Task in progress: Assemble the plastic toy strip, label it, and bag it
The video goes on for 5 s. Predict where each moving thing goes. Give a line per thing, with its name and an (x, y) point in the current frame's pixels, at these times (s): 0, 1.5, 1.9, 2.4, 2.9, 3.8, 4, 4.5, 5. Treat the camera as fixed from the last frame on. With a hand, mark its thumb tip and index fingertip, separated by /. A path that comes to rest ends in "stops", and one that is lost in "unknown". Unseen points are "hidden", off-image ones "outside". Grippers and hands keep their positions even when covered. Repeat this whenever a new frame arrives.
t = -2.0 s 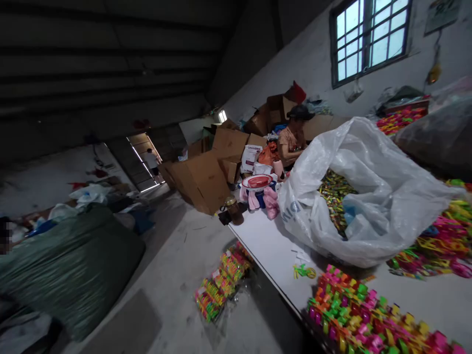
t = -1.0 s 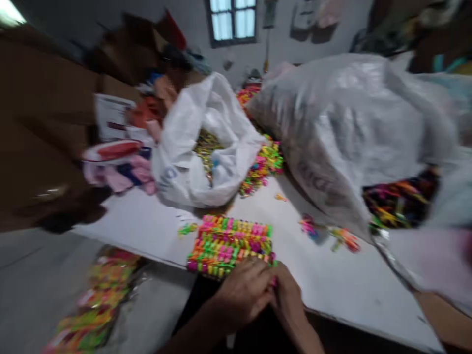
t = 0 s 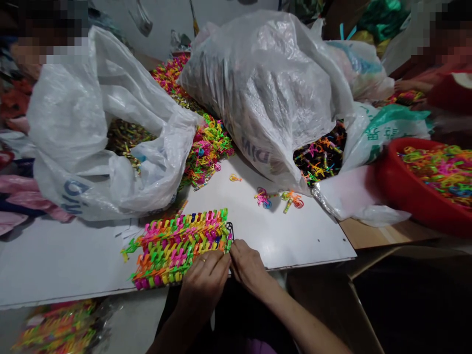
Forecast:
multicolored plastic toy strip: (183, 249) (184, 247) (184, 247) (182, 251) (182, 249) (177, 249) (175, 249) (174, 251) (172, 255)
left hand: (226, 260)/(232, 254) (220, 260)/(220, 260) (194, 270)/(199, 264) (207, 277)/(211, 272) unknown
right hand: (230, 255)/(227, 256) (229, 258)/(227, 260) (230, 259)/(226, 260) (221, 261)/(232, 240) (225, 268)/(228, 245) (223, 260)/(230, 236) (220, 265)/(216, 251) (223, 261)/(214, 256) (228, 259)/(222, 257)

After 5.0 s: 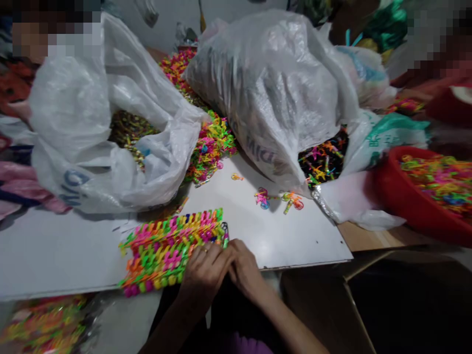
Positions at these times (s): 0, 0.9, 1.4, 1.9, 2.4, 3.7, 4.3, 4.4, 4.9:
multicolored plastic toy strip: (174, 252) (172, 249) (175, 249) (173, 255) (175, 257) (173, 255) (177, 259) (180, 256) (184, 256)
pink and blue plastic toy: (263, 199) (241, 220) (228, 219) hidden hidden hidden hidden hidden hidden
orange and yellow plastic toy: (293, 202) (293, 202) (293, 202) (289, 198) (243, 224) (231, 247) (230, 256) stops
left hand: (229, 259)/(232, 249) (224, 226)/(228, 223) (232, 228)/(232, 221) (229, 229)/(226, 226) (224, 227)/(223, 224) (227, 271)/(234, 265) (230, 275)/(235, 270) stops
right hand: (229, 258)/(223, 256) (228, 229)/(228, 232) (228, 230)/(223, 228) (287, 207)/(291, 201) (247, 242)/(243, 237) (227, 266)/(223, 261) (228, 269)/(226, 266) (229, 269)/(228, 266) (232, 272)/(232, 271)

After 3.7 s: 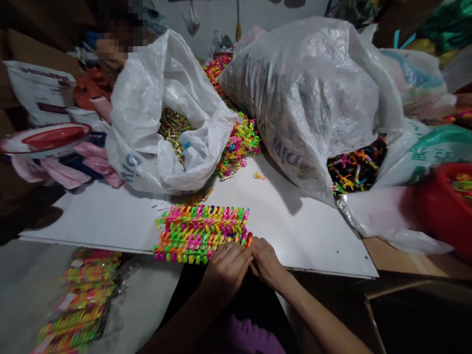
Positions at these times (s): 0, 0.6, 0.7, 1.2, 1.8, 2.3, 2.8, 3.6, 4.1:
multicolored plastic toy strip: (202, 234) (206, 237) (208, 236) (211, 236) (252, 229) (245, 232) (256, 232) (260, 225) (255, 219)
left hand: (248, 256)/(253, 253) (249, 260)/(254, 257) (251, 262)/(255, 260) (250, 263)/(254, 261) (285, 277)/(292, 274) (227, 245)/(228, 231) (234, 198)/(233, 192) (236, 248)/(247, 242) (231, 240)/(241, 235)
right hand: (244, 255)/(240, 250) (244, 258)/(243, 256) (246, 258)/(244, 256) (248, 262)/(248, 261) (276, 271)/(271, 268) (284, 273)/(278, 268) (268, 267)/(270, 270) (287, 240)/(282, 233) (288, 228)/(282, 230)

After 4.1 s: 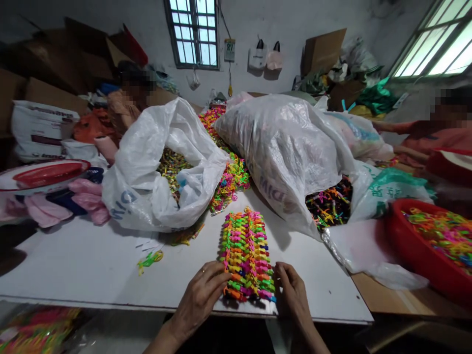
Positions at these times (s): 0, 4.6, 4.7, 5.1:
multicolored plastic toy strip: (247, 258) (252, 267) stops
small white paper label: hidden (201, 235) (243, 237) (249, 248)
left hand: (223, 283)/(233, 277) (200, 233)/(192, 241) (239, 233)/(233, 240) (248, 240)/(249, 231)
right hand: (279, 267)/(275, 268) (379, 251)/(371, 255) (382, 259)/(371, 263) (381, 265)/(387, 268)

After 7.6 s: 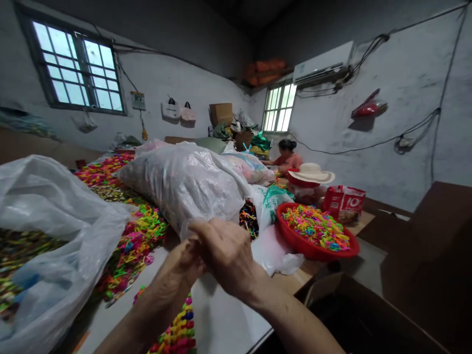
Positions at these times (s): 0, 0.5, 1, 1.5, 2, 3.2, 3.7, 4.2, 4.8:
multicolored plastic toy strip: (171, 329) (171, 329) (171, 329) (171, 329) (171, 329) (171, 329) (171, 329) (171, 329) outside
small white paper label: (151, 324) (151, 324) (151, 324) (151, 324) (151, 324) (151, 324) (151, 324) (151, 324) outside
clear plastic packaging bag: (221, 300) (225, 283) (216, 297) (205, 309) (185, 301) (181, 327) (163, 249) (160, 250) (143, 306)
left hand: (205, 243)/(220, 242) (220, 265)/(206, 280) (211, 280)/(194, 298) (191, 283)/(200, 276) (143, 277)/(154, 266) (140, 295)/(146, 283) (111, 288)/(114, 287) (138, 276)/(136, 289) outside
right hand: (198, 236)/(189, 227) (225, 269)/(227, 235) (222, 282)/(223, 251) (216, 291)/(209, 291) (187, 293)/(189, 265) unknown

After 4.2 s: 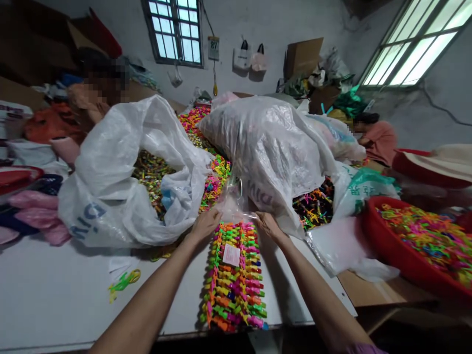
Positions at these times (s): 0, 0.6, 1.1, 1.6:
multicolored plastic toy strip: (235, 275) (231, 324) (239, 303) (240, 326)
small white paper label: (232, 255) (226, 299) (246, 318) (258, 332)
clear plastic packaging bag: (237, 202) (225, 240) (230, 248) (227, 256)
left hand: (221, 215)/(219, 224) (202, 274)/(207, 271) (213, 272)/(217, 267) (202, 317)/(208, 317)
right hand: (251, 216)/(256, 226) (258, 270)/(254, 259) unknown

